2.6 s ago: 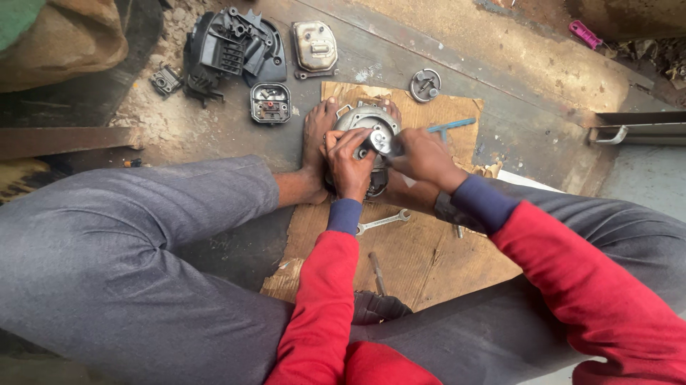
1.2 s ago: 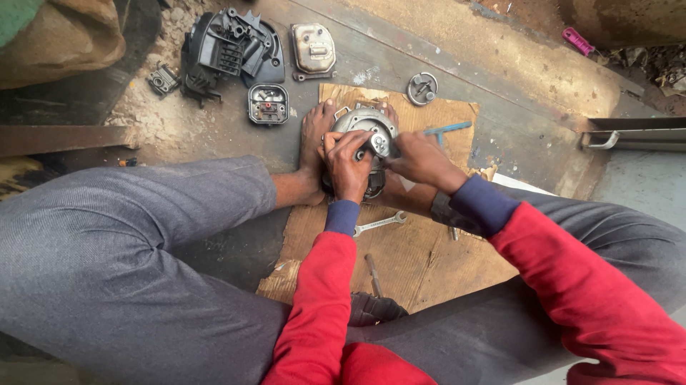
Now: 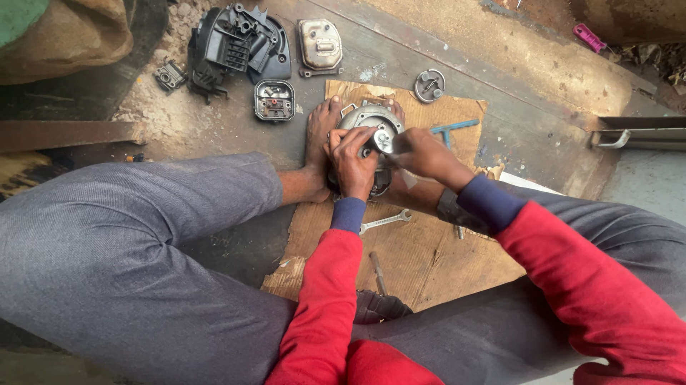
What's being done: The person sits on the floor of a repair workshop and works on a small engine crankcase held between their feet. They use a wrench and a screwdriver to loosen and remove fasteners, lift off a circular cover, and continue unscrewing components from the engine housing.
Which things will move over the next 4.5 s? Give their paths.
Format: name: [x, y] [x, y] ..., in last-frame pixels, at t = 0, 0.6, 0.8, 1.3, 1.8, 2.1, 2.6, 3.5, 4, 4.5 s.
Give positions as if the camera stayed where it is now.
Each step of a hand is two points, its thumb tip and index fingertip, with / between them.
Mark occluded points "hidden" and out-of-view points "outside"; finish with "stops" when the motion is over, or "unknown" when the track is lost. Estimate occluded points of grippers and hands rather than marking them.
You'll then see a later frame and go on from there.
silver L-shaped socket wrench: [388, 148] [384, 139] [388, 139] [398, 129] [417, 110] [443, 106] [431, 134] [422, 141] [427, 147] [431, 155]
left hand: [377, 150]/[377, 129] [378, 149]/[377, 130] [376, 152]/[376, 132] [370, 151]/[374, 133] [376, 145]/[368, 136] [377, 145]/[369, 136] [371, 136]/[365, 133] [371, 139]/[369, 141] [371, 141]/[367, 140] [379, 136]/[369, 128]
right hand: [393, 157]/[398, 152] [403, 144]/[395, 124] [386, 154]/[387, 113] [398, 137]/[392, 119] [416, 115]/[417, 109] [440, 110]/[445, 104] [434, 139]/[433, 125] [416, 139]/[420, 133] [412, 139]/[415, 131] [404, 101]/[403, 104]

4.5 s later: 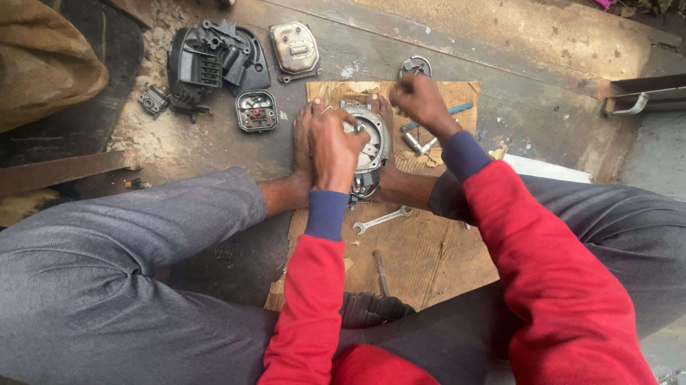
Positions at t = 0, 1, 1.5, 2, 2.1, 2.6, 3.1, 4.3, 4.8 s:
left hand: [363, 134]/[352, 127] [327, 105]/[323, 101] [325, 118]/[317, 95] [325, 118]/[318, 98] [327, 118]/[320, 99] [323, 114]/[319, 111] [326, 111]/[323, 112] [334, 107]/[324, 107] [335, 104]/[325, 100]
right hand: [387, 94]/[387, 97] [441, 62]/[440, 62] [418, 66]/[414, 58] [414, 61]/[407, 46] [406, 65]/[398, 47] [430, 61]/[427, 56] [420, 119]/[418, 115] [430, 146]/[431, 131] [426, 167]/[421, 146]

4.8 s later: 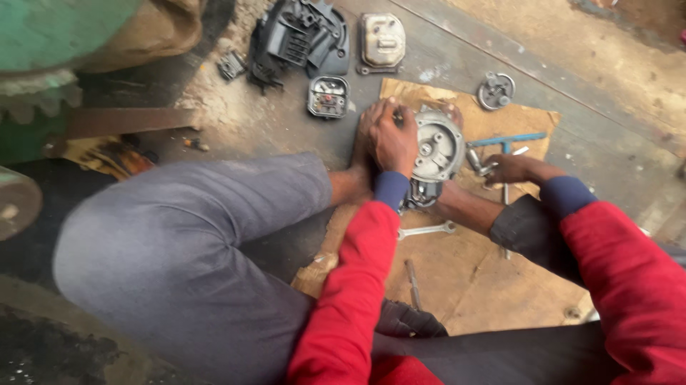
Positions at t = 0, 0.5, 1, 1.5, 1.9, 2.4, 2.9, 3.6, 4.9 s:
teal-handled T screwdriver: hidden hidden hidden hidden [379, 182] [379, 182] [375, 180] [374, 182] [458, 222]
left hand: [408, 106]/[396, 99] [384, 105]/[377, 101] [364, 98]/[358, 100] [385, 101]/[383, 95] [191, 316]/[195, 292] [395, 158]/[395, 126] [371, 198]/[373, 186] [354, 212]/[364, 193] [394, 175]/[392, 147]
right hand: [478, 187]/[475, 165] [675, 116]/[672, 67] [558, 200]/[565, 178] [428, 222]/[430, 208] [429, 242]/[428, 230] [418, 251]/[412, 239] [425, 264]/[422, 255] [430, 163]/[431, 145] [467, 236]/[461, 201]

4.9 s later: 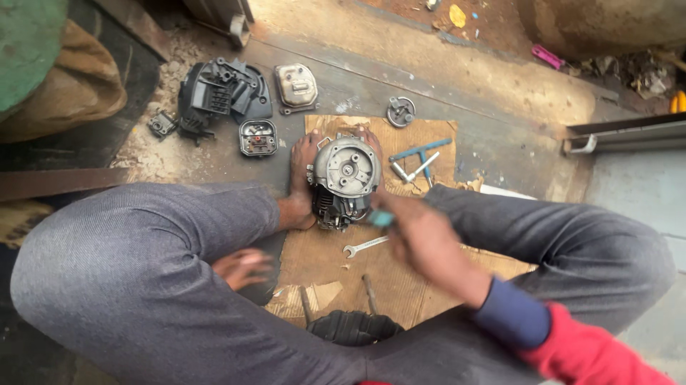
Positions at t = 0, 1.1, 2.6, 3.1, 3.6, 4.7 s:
teal-handled T screwdriver: [379, 218] [385, 134] [357, 131] [371, 136] [380, 126] [361, 126]
left hand: [322, 192]/[318, 169] [354, 185]/[335, 165] [382, 189]/[334, 137] [382, 189]/[334, 135] [363, 164]/[335, 134] [380, 184]/[332, 133]
right hand: [391, 230]/[379, 200] [385, 139]/[384, 138] [370, 144]/[375, 145] [358, 142]/[361, 120] [364, 118]/[389, 106] [369, 129]/[356, 125]

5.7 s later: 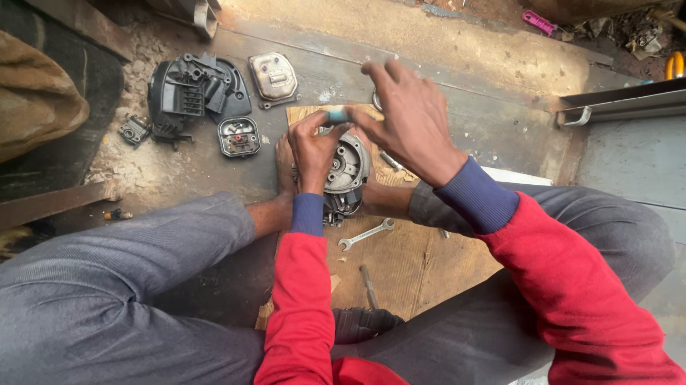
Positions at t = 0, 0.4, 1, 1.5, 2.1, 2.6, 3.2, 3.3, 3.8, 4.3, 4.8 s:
teal-handled T screwdriver: [337, 115] [342, 123] [350, 127] [342, 119] [347, 117] [344, 108] [349, 111] [347, 118] [348, 106] stops
right hand: [356, 114]/[369, 81] [366, 125]/[354, 128] [367, 116]/[349, 118] [359, 105]/[373, 85] [365, 102]/[362, 90] [352, 119]/[340, 119] [351, 117]/[358, 108] [359, 123]/[350, 121] [350, 120]/[366, 93] [364, 101]/[362, 92] [363, 101]/[357, 105]

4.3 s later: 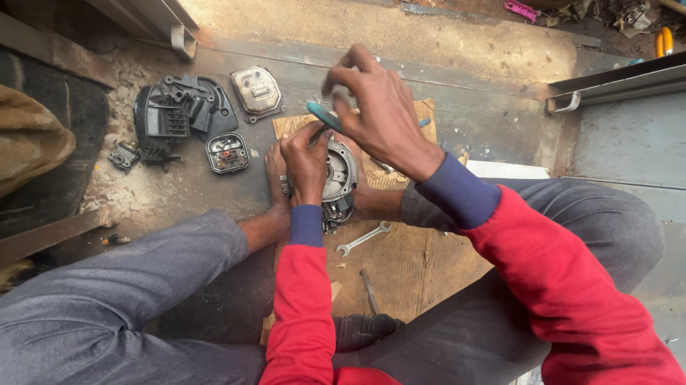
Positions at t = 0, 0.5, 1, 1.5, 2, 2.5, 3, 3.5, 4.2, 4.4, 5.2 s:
right hand: [342, 110]/[339, 101] [341, 110]/[335, 115] [333, 127]/[320, 99] [331, 129]/[331, 95] [327, 119]/[322, 95] [334, 126]/[324, 125] [338, 130]/[321, 117] [341, 131]/[323, 119] [334, 140]/[324, 108] [334, 132]/[314, 105] [333, 116]/[312, 82]

